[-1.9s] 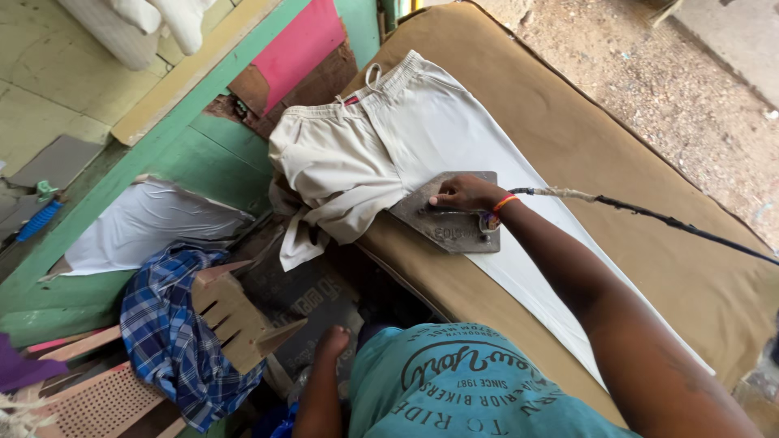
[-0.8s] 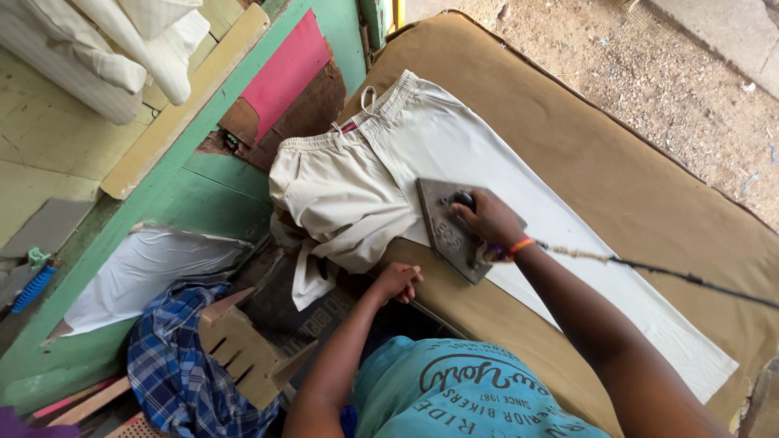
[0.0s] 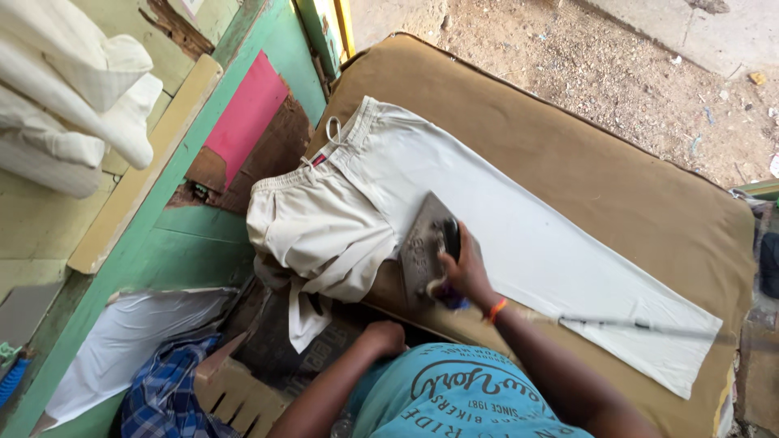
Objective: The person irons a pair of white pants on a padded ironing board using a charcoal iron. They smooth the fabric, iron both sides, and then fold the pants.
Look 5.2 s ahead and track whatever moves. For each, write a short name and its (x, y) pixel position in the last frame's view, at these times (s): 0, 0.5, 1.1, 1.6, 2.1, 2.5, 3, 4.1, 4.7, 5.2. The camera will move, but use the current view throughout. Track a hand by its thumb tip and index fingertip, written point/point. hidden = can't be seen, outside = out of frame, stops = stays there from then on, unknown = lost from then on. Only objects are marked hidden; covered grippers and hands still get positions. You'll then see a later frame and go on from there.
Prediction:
heavy metal iron: (430, 251) (443, 213) (475, 171) (499, 286) (520, 219) (509, 199) (608, 288) (678, 315) (574, 252) (443, 161)
left hand: (408, 351)/(397, 346) (460, 309)/(455, 307) (446, 301)/(447, 269) (443, 289)/(438, 292) (541, 200)/(519, 198) (523, 175)/(497, 180) (635, 283)/(601, 283) (493, 296)/(490, 271) (445, 291)/(442, 262) (451, 304)/(456, 274)
right hand: (442, 256)/(462, 222) (455, 208)/(462, 180) (485, 168)/(485, 160) (500, 286)/(501, 285) (510, 258)/(519, 236) (650, 326)/(676, 312) (655, 333)/(677, 319) (681, 314)/(696, 313) (578, 251)/(592, 246) (447, 149)/(457, 141)

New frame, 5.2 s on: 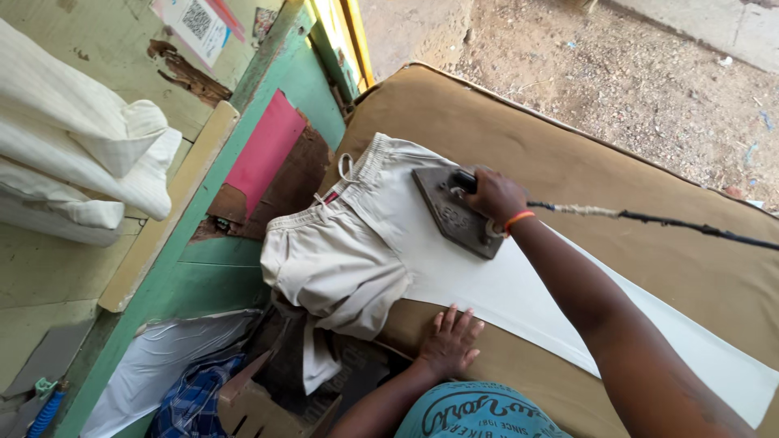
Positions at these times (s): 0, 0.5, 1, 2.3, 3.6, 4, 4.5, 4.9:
heavy metal iron: (460, 208) (432, 185) (464, 212) (555, 306) (663, 383) (729, 416) (724, 411) (726, 392)
left hand: (474, 353)/(479, 321) (468, 366)/(473, 336) (462, 348)/(471, 323) (544, 312)/(537, 294) (644, 388)/(657, 371) outside/(726, 407) (582, 332)/(590, 300) (480, 305)/(479, 274)
right hand: (464, 197)/(476, 186) (439, 172)/(448, 161) (474, 198)/(471, 194) (681, 407)/(703, 394) outside outside (718, 405)/(739, 401) (754, 381)/(768, 397)

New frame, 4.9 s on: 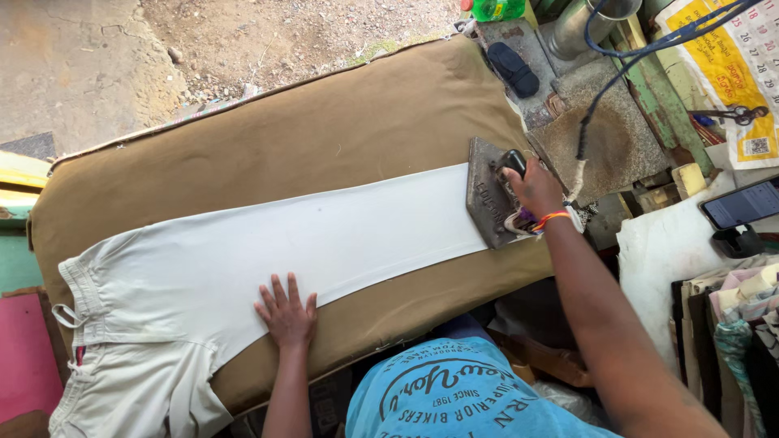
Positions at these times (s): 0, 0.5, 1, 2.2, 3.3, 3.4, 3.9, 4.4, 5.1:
heavy metal iron: (502, 192) (492, 189) (342, 223) (154, 273) (496, 190) (510, 185) (580, 150) hidden hidden
white drawstring pants: (256, 255) (256, 255) (256, 255) (278, 262) (249, 259) (258, 261) (297, 256) (260, 310) (267, 274)
left hand: (314, 294)/(290, 274) (303, 316)/(271, 301) (316, 313)/(288, 297) outside (274, 396)/(260, 401) (279, 390)/(264, 394) (344, 350)/(326, 345) (407, 353)/(401, 342) (147, 411)/(152, 395)
right hand: (505, 171)/(526, 170) (503, 183)/(505, 179) (347, 217)/(347, 205) (136, 252)/(125, 224) (498, 174)/(494, 148) (513, 169)/(508, 142) (581, 138)/(581, 109) (439, 270)/(409, 275) (442, 203)/(432, 194)

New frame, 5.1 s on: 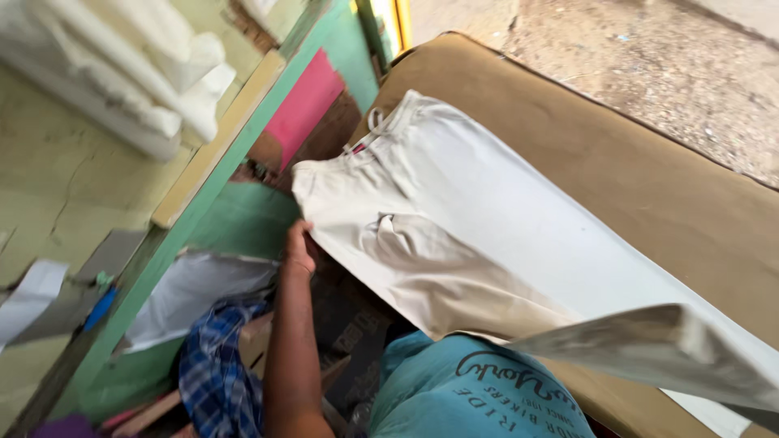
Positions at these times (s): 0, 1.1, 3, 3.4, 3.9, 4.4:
white drawstring pants: (487, 237) (531, 210) (586, 258) (617, 157) (529, 246) (508, 223)
left hand: (312, 222)/(320, 216) (396, 231)/(397, 230) (416, 120)/(411, 127) (371, 5)/(376, 8) (395, 249)/(401, 248) (512, 267)/(525, 253)

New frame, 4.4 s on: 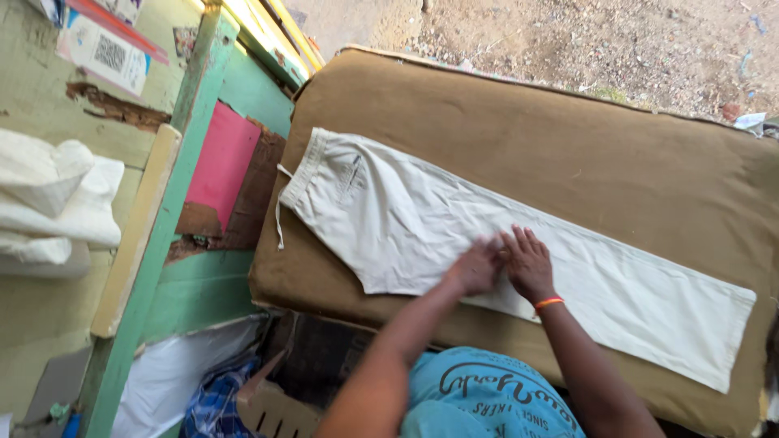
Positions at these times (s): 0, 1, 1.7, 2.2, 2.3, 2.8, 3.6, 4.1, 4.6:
heavy metal iron: hidden hidden hidden outside outside outside (757, 337) (520, 289) (425, 267)
white drawstring pants: (481, 237) (481, 237) (481, 237) (481, 237) (481, 237) (481, 237) (481, 237) (462, 246) (454, 224)
left hand: (497, 273)/(506, 255) (354, 188)/(352, 174) (371, 185)/(366, 153) (497, 297)/(487, 257) (502, 300)/(495, 258) (684, 418)/(716, 401) (385, 310)/(374, 309) (376, 295)/(376, 296) (357, 294)/(356, 294)
right hand: (506, 256)/(506, 234) (505, 247)/(522, 224) (501, 248)/(517, 225) (510, 256)/(529, 229) (555, 278)/(580, 249) (697, 304)/(726, 279) (762, 341)/(766, 323) (518, 297)/(517, 278) (426, 281)/(428, 263)

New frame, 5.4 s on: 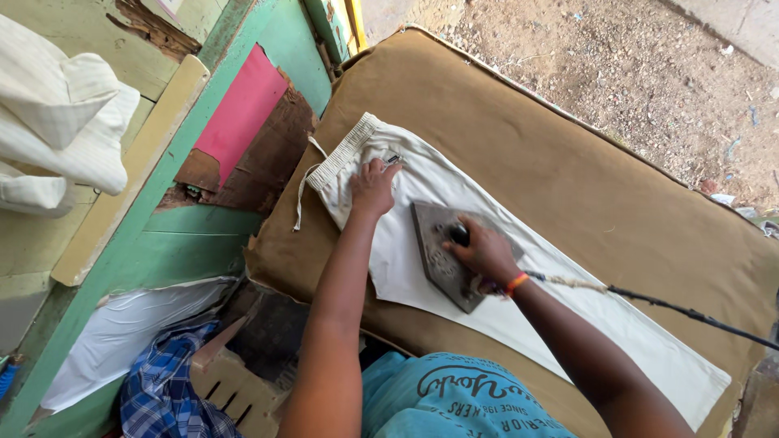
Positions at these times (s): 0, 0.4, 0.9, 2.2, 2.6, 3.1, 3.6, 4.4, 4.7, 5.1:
heavy metal iron: (460, 252) (440, 218) (462, 200) (502, 311) (535, 257) (560, 261) (543, 246) (643, 373) (653, 398) (684, 408)
left hand: (386, 189)/(398, 165) (354, 253)/(356, 241) (467, 308)/(469, 276) (445, 308)/(441, 307) (421, 327)/(419, 327) (535, 254)/(559, 230) (532, 230)/(540, 221) (637, 380)/(635, 372) (659, 410)/(659, 403) outside
right hand: (446, 247)/(461, 216) (423, 207)/(436, 186) (449, 197)/(463, 178) (500, 309)/(513, 304) (545, 249)/(551, 236) (562, 277)/(589, 259) (646, 388)/(672, 370) (659, 402)/(678, 383) (723, 426)/(732, 413) (684, 411)/(695, 391)

